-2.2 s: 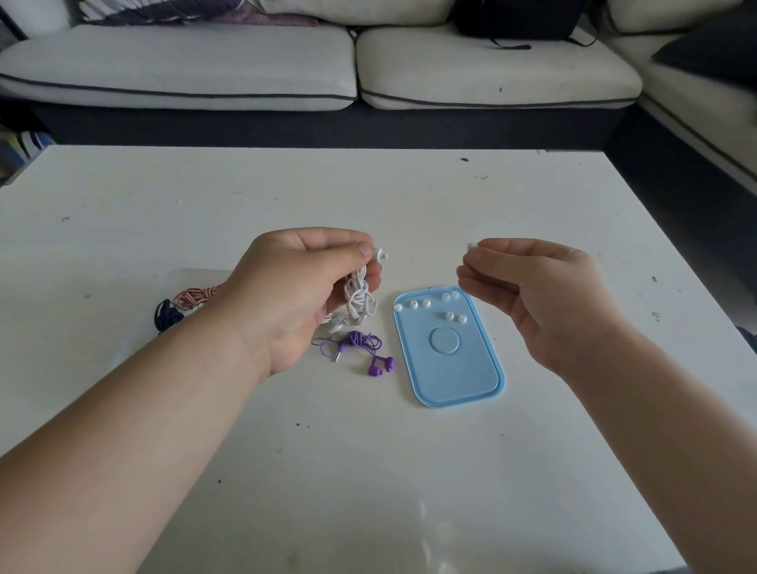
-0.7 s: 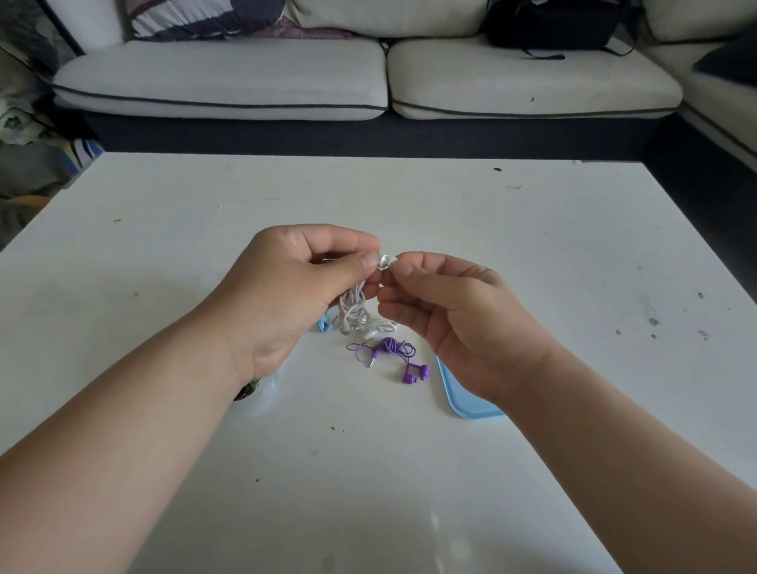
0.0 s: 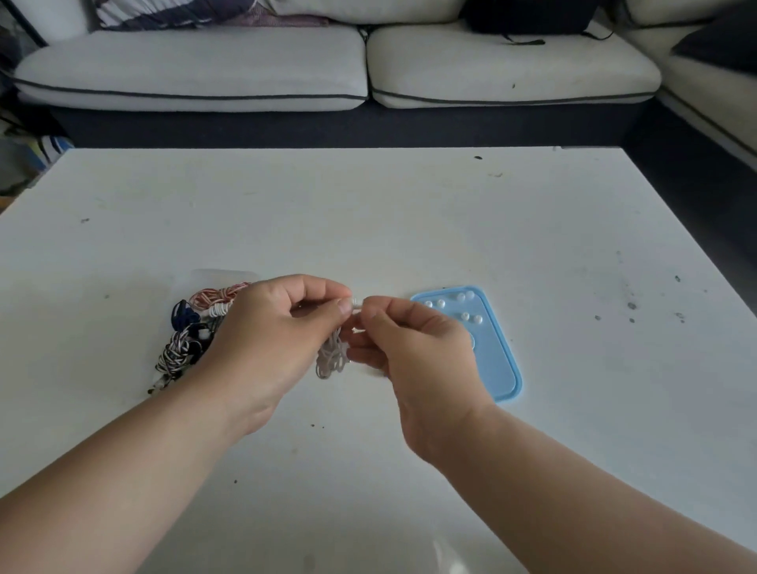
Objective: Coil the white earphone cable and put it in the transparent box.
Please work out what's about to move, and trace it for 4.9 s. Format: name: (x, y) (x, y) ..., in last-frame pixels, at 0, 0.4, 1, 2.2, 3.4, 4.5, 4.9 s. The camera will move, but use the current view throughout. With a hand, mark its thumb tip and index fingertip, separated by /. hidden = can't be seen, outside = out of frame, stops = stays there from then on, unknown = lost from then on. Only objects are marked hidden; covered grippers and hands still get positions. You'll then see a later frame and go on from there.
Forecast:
white earphones: (332, 352) (347, 388) (359, 398) (364, 435) (249, 384) (203, 355) (190, 347)
white silicone ear tip: (358, 304) (370, 343) (385, 351) (389, 394) hidden hidden hidden
left hand: (345, 303)/(349, 297) (360, 341)/(367, 336) (379, 351)/(387, 348) (397, 375)/(409, 395) (284, 336)/(282, 332) (297, 311)/(299, 308) (341, 326)/(349, 321)
right hand: (369, 316)/(355, 317) (377, 361)/(368, 354) (390, 365)/(387, 370) (394, 395)/(390, 408) (306, 410)/(287, 403) (324, 373)/(330, 388) (389, 366)/(392, 383)

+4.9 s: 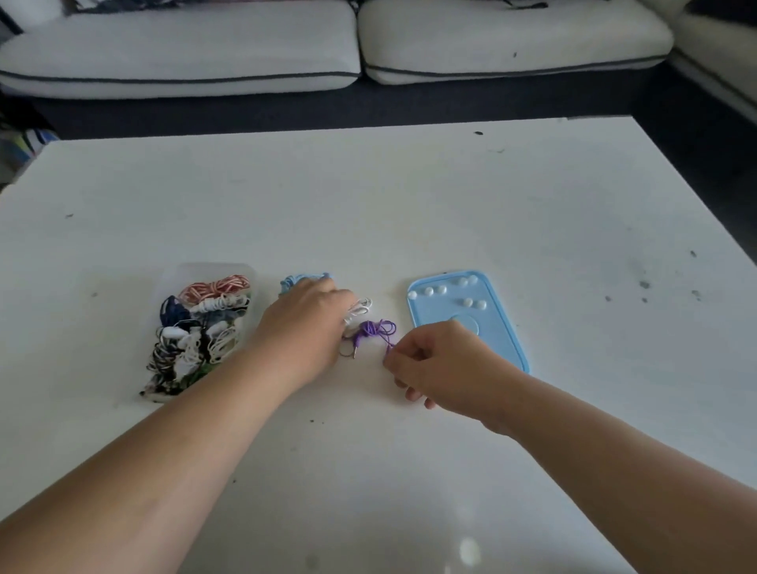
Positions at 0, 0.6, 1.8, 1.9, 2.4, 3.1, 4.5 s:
white earphones: (354, 310) (364, 270) (353, 308) (357, 308) (378, 321) (384, 313) (329, 277)
left hand: (339, 318)/(347, 312) (358, 283)/(360, 280) (382, 317)/(385, 329) (392, 316)/(390, 332) (405, 326)/(419, 317) (419, 325)/(412, 336) (351, 287)/(356, 289)
right hand: (390, 359)/(394, 377) (414, 360)/(416, 352) (408, 340)/(387, 323) (405, 339)/(386, 323) (415, 350)/(403, 334) (418, 353)/(416, 327) (418, 285)/(410, 293)

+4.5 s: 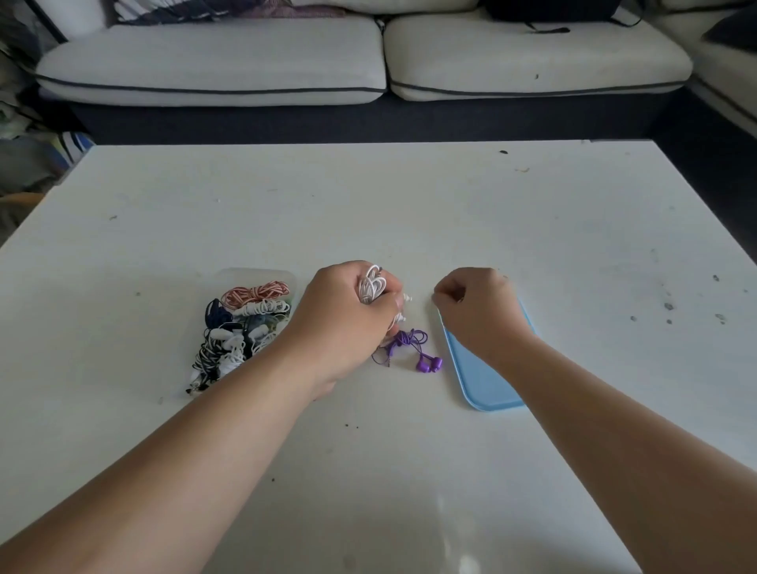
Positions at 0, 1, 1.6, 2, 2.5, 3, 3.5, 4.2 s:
white earphones: (373, 288) (384, 359) (371, 381) (371, 380) (375, 374) (381, 364) (385, 359) (378, 316)
white silicone ear tip: (434, 296) (437, 365) (422, 387) (424, 390) (428, 384) (427, 371) (430, 360) (422, 312)
left hand: (392, 298)/(397, 299) (421, 364)/(432, 367) (410, 384)/(419, 388) (407, 386)/(424, 390) (416, 382)/(427, 385) (414, 371)/(430, 369) (419, 380)/(431, 357) (415, 331)/(416, 310)
right hand: (449, 297)/(442, 305) (444, 376)/(432, 371) (432, 391)/(417, 391) (432, 401)/(414, 394) (440, 395)/(416, 389) (440, 384)/(420, 383) (440, 366)/(418, 364) (471, 299)/(463, 303)

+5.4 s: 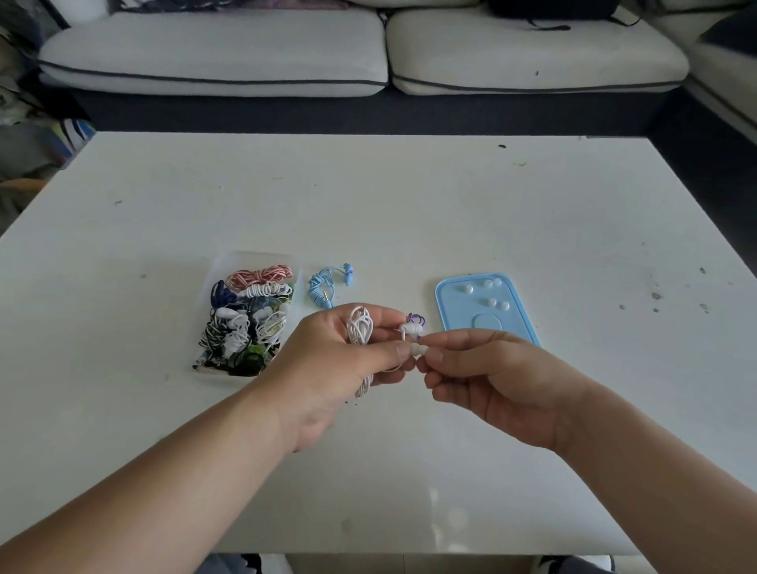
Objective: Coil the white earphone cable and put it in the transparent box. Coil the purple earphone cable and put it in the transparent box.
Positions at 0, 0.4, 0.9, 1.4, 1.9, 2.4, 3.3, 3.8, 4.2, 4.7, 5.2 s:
white earphones: (361, 331) (344, 346) (338, 340) (341, 341) (336, 339) (329, 323) (252, 333) stops
purple earphones: (414, 320) (414, 320) (414, 320) (414, 320) (414, 320) (414, 320) (414, 320) (429, 347) (431, 344) (400, 373) (410, 366)
white silicone ear tip: (416, 329) (404, 340) (398, 335) (400, 336) (393, 334) (371, 322) hidden hidden hidden hidden hidden
white silicone ear tip: (421, 350) (406, 366) (402, 357) (402, 357) (391, 353) (372, 335) hidden hidden hidden hidden hidden
white silicone ear tip: (504, 305) (504, 305) (504, 305) (504, 305) (504, 305) (504, 305) (504, 305) (504, 305) (507, 305) (439, 337) (433, 330)
left hand: (411, 351)/(412, 322) (395, 367)/(395, 340) (391, 357)/(387, 333) (395, 358)/(388, 336) (387, 354)/(381, 335) (373, 340)/(366, 316) (354, 309)/(364, 296) (423, 347)/(427, 351) (424, 348)/(420, 351) (412, 336)/(407, 336) (423, 344)/(421, 319)
right hand: (431, 367)/(411, 358) (416, 383)/(395, 371) (419, 370)/(393, 361) (414, 369)/(394, 363) (406, 367)/(389, 361) (385, 331)/(381, 357) (372, 361)/(371, 380) (518, 319)/(515, 298) (512, 312)/(507, 315) (441, 343)/(439, 349) (435, 335)/(428, 346)

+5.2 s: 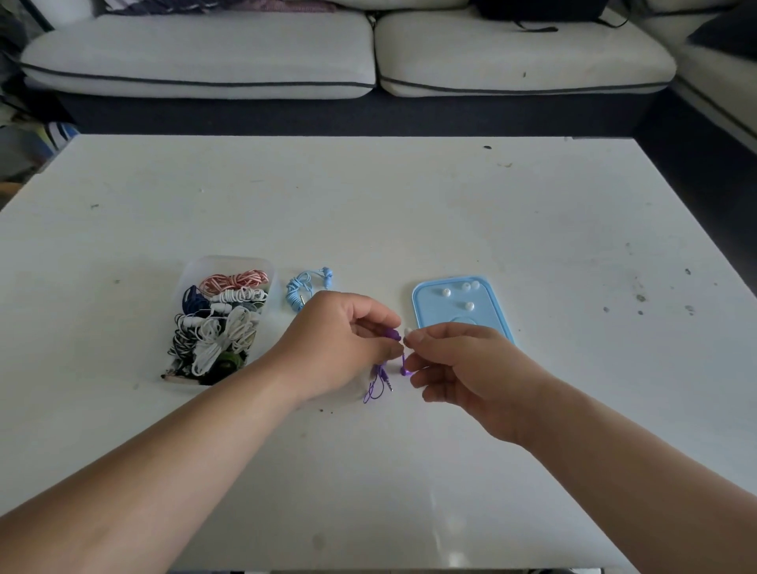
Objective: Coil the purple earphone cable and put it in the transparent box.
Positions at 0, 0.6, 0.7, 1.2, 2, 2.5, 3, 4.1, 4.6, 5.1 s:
purple earphones: (381, 373) (386, 372) (386, 371) (390, 371) (397, 362) (400, 353) (397, 348) (399, 361) (402, 341) (415, 345)
white silicone ear tip: (408, 335) (409, 330) (409, 327) (414, 321) (409, 311) (408, 307) (412, 311) (413, 304) (417, 301) (418, 294)
left hand: (398, 349)/(396, 324) (403, 342)/(416, 335) (399, 341)/(419, 332) (396, 327)/(416, 334) (397, 314)/(422, 316) (390, 311)/(414, 309) (397, 315)/(423, 317) (396, 309)/(418, 310) (396, 305)/(414, 304) (397, 303)/(412, 298)
right hand: (410, 340)/(404, 352) (417, 341)/(411, 342) (418, 337)/(409, 340) (423, 329)/(411, 334) (422, 322)/(407, 321) (427, 311)/(412, 318) (423, 318)/(418, 324) (424, 311)/(413, 316) (427, 309)/(416, 312) (428, 306)/(424, 304)

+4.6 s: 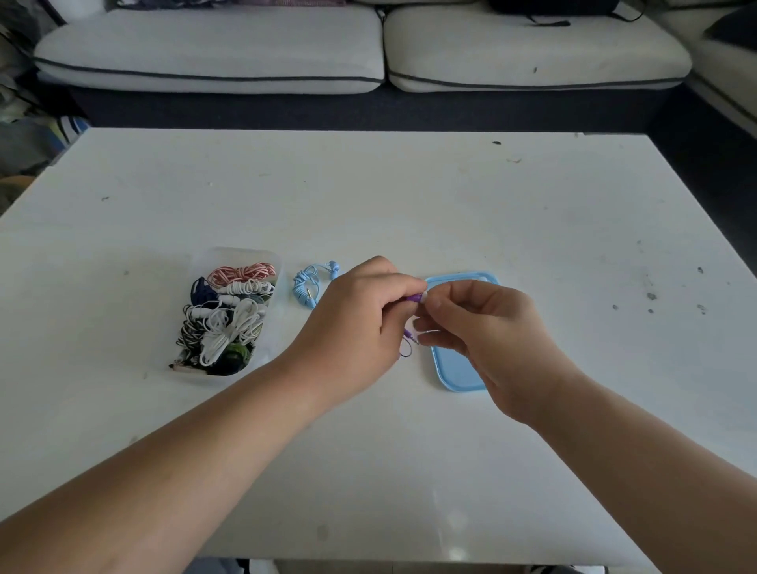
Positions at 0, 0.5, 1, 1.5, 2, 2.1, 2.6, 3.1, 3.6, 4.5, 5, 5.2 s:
purple earphones: (409, 334) (422, 337) (424, 335) (419, 338) (405, 351) (409, 349) (413, 343) (432, 309) (437, 286) (410, 324) (413, 305) (416, 309)
white silicone ear tip: (476, 300) (476, 300) (476, 300) (476, 300) (476, 300) (476, 300) (476, 300) hidden hidden (477, 298) (433, 273) (436, 266)
left hand: (403, 299)/(421, 298) (404, 296)/(419, 292) (408, 299)/(416, 297) (399, 296)/(414, 294) (416, 307)/(419, 302) (410, 294)/(414, 299) (392, 277)/(407, 281) (421, 299)/(430, 293) (439, 282)/(439, 284) (420, 292)/(421, 287) (409, 269)/(409, 254) (412, 265)/(418, 256)
right hand: (434, 303)/(423, 306) (435, 300)/(431, 298) (433, 301)/(428, 301) (429, 294)/(421, 297) (421, 308)/(422, 312) (424, 296)/(425, 307) (427, 343)/(397, 324) (450, 299)/(448, 312) (453, 300)/(447, 297) (491, 305)/(480, 306) (441, 278)/(432, 278) (445, 272)/(426, 269)

